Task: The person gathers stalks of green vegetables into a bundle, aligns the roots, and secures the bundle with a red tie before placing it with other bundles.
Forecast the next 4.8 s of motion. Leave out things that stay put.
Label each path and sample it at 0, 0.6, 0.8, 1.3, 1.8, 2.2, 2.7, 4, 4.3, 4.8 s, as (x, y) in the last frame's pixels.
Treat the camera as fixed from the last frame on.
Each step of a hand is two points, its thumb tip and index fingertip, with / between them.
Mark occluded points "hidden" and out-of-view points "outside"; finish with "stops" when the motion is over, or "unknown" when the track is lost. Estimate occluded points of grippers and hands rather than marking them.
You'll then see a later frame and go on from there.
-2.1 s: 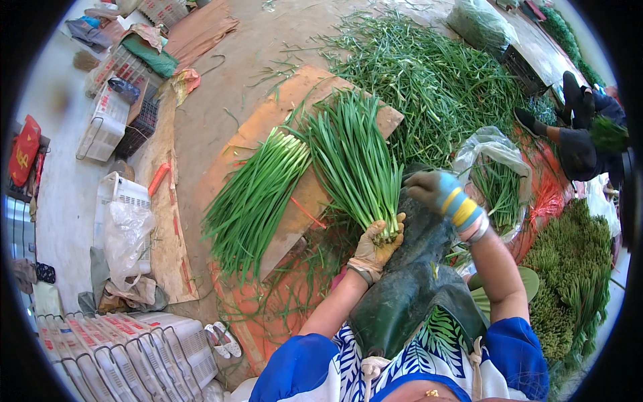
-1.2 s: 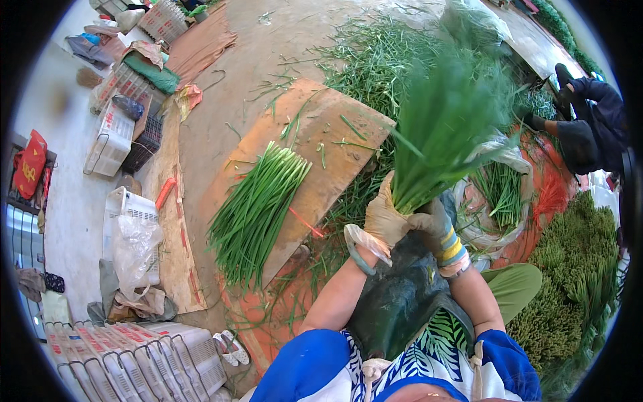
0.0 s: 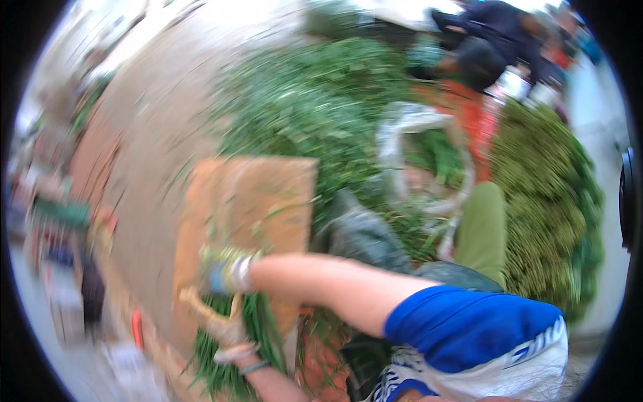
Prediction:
right hand: (220, 294)/(205, 286) (379, 205)/(380, 175) (437, 202)/(440, 180) (445, 228)/(446, 209) (467, 238)/(467, 225) (423, 260)/(422, 248) (428, 189)/(437, 195) (449, 179)/(453, 174) (444, 187)/(448, 176) (443, 184)/(441, 183)

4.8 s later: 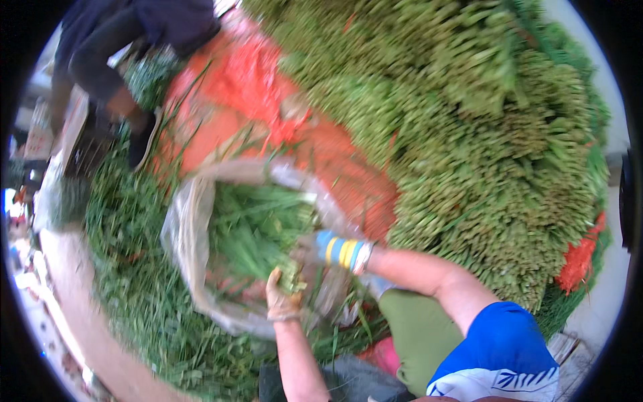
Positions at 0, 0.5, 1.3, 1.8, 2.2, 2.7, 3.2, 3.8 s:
bunch of green stalks: (259, 251) (254, 258) (238, 273) outside outside hidden outside hidden
left hand: (278, 266)/(284, 263) (274, 273)/(281, 271) (269, 292)/(276, 292) outside outside unknown
right hand: (296, 256)/(294, 246) (296, 260)/(301, 258) (290, 259)/(292, 250) (303, 249)/(294, 232) outside unknown

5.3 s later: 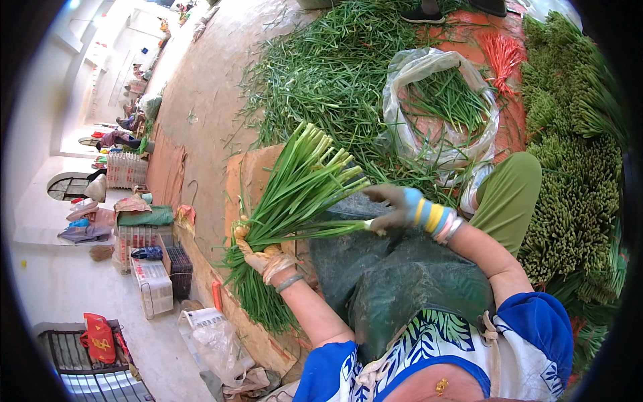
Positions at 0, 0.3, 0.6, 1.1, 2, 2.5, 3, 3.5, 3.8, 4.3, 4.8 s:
bunch of green stalks: (296, 196) (304, 203) (308, 202) (308, 201) (321, 191) (327, 186) (334, 190) (326, 190) (341, 188) (311, 192) (326, 187)
left hand: (238, 235)/(241, 225) (251, 239)/(254, 231) (257, 237)/(260, 229) (259, 239)/(262, 230) (263, 231)/(270, 227) (264, 221)/(270, 214) (282, 193)/(296, 181) (284, 158)/(303, 146) (267, 185)/(288, 171) (249, 211)/(256, 204) (261, 206)/(267, 198)
right hand: (378, 214)/(371, 189) (376, 213)/(373, 208) (376, 221)/(375, 213) (429, 186)/(432, 177) (421, 159)/(422, 154) (369, 177)/(365, 179) (388, 176)/(391, 156) (379, 167)/(374, 167) (379, 176)/(375, 162) (407, 166)/(408, 151) (402, 159)/(395, 160)

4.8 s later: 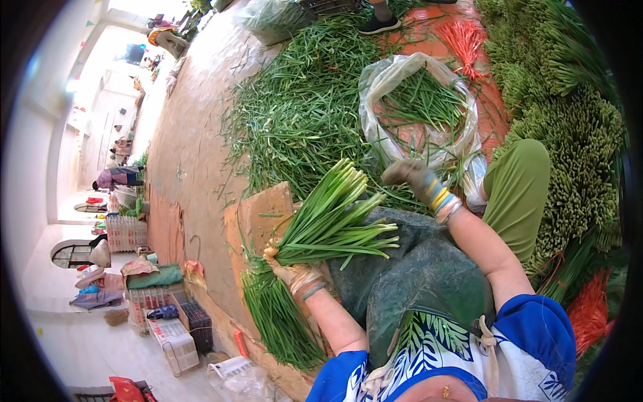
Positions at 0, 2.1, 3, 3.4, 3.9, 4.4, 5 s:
bunch of green stalks: (323, 223) (322, 222) (322, 223) (322, 228) (318, 242) (307, 258) (251, 225)
left hand: (264, 255)/(268, 246) (275, 259)/(277, 251) (277, 257)/(281, 250) (275, 258)/(279, 254) (249, 266)/(262, 273) (210, 285)/(228, 289) (236, 153)/(260, 142)
right hand: (390, 179)/(384, 181) (391, 219)/(381, 213) (392, 212)/(390, 178) (395, 188)/(392, 180) (413, 177)/(405, 170) (417, 177)/(411, 181) (270, 263)/(248, 239)

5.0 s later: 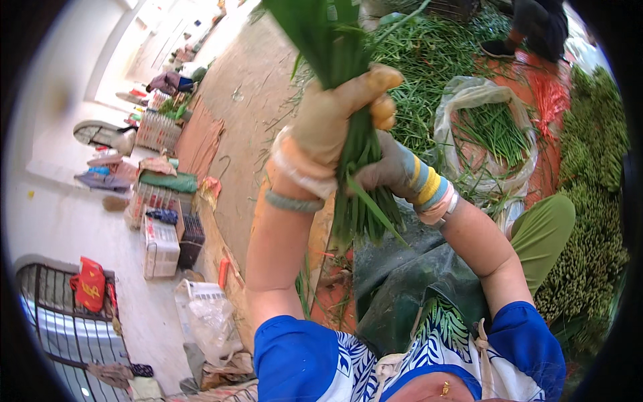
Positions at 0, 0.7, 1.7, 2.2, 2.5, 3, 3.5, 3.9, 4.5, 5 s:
bunch of green stalks: (354, 141) (349, 194) (340, 194) (346, 194) (346, 196) (347, 194) (348, 194) (369, 168) (359, 162) (286, 266)
left hand: (384, 74)/(397, 79) (330, 236)/(355, 215) (349, 230)/(358, 219) (374, 229)/(381, 226) (377, 229)/(383, 225) (357, 231)/(375, 222) (373, 228)/(377, 221) (348, 224)/(319, 201) (376, 239)/(326, 218) (279, 249)/(287, 237)
right hand: (350, 185)/(331, 158) (322, 177)/(323, 184) (361, 227)/(359, 204) (341, 216)/(348, 206) (342, 216)/(355, 209) (348, 214)/(351, 212) (358, 162)/(361, 151) (346, 207)/(338, 196) (339, 207)/(335, 200) (274, 242)/(256, 241)

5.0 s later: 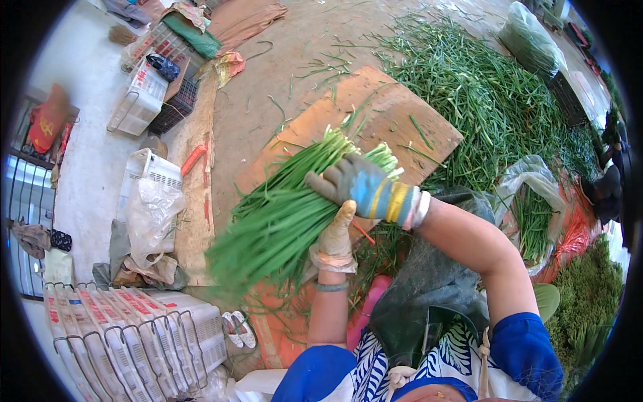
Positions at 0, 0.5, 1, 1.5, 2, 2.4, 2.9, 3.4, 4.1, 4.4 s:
bunch of green stalks: (301, 211) (308, 191) stops
red tie: (364, 233) (364, 233) (364, 233) (364, 233) (364, 233) (364, 233) (348, 200) (348, 180) (330, 177) (334, 178)
left hand: (331, 202)/(339, 187) (338, 200)/(295, 159) (340, 198)/(307, 144) (340, 195)/(305, 147) (350, 205)/(313, 151) (343, 202)/(311, 153) (346, 200)/(311, 152) unknown
right hand: (335, 191)/(313, 175) (322, 193)/(306, 182) (323, 158)/(323, 147) (379, 190)/(384, 188) (360, 190)/(360, 188) (363, 228)/(357, 227) (354, 202)/(351, 198) (352, 182)/(355, 182) (334, 182)/(335, 185) (339, 184)/(342, 185)

